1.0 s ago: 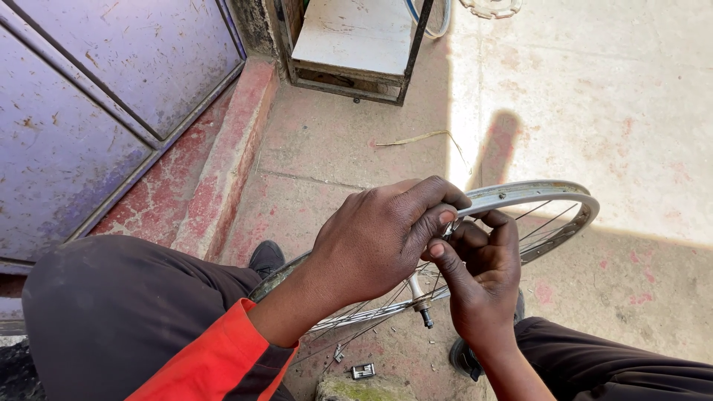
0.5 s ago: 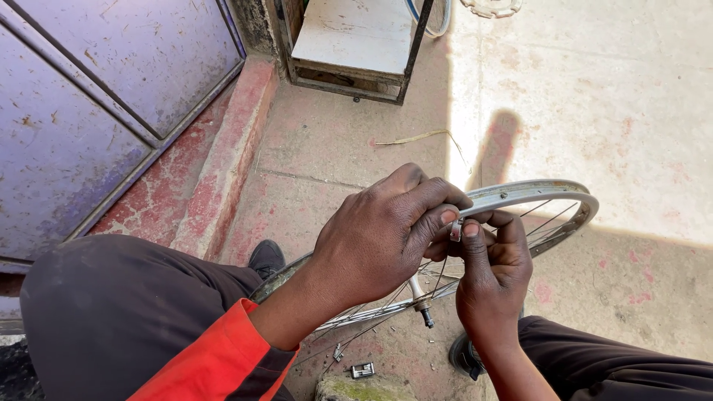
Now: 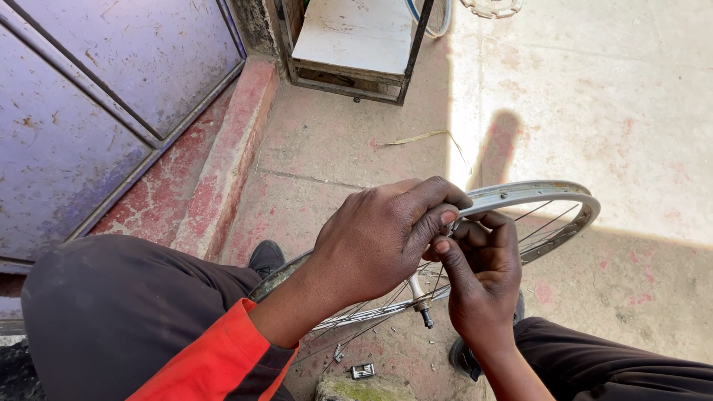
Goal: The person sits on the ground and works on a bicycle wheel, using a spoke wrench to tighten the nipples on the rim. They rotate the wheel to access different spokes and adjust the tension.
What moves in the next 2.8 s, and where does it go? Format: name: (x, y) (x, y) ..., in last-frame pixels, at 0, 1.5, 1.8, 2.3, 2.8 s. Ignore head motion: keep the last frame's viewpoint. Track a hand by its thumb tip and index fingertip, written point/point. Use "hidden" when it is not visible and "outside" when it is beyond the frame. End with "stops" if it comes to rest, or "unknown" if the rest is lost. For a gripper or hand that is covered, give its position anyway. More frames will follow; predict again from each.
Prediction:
right hand: (440, 245)/(463, 211) (474, 225)/(462, 222) (436, 252)/(471, 213) (472, 229)/(478, 219) (440, 248)/(461, 204)

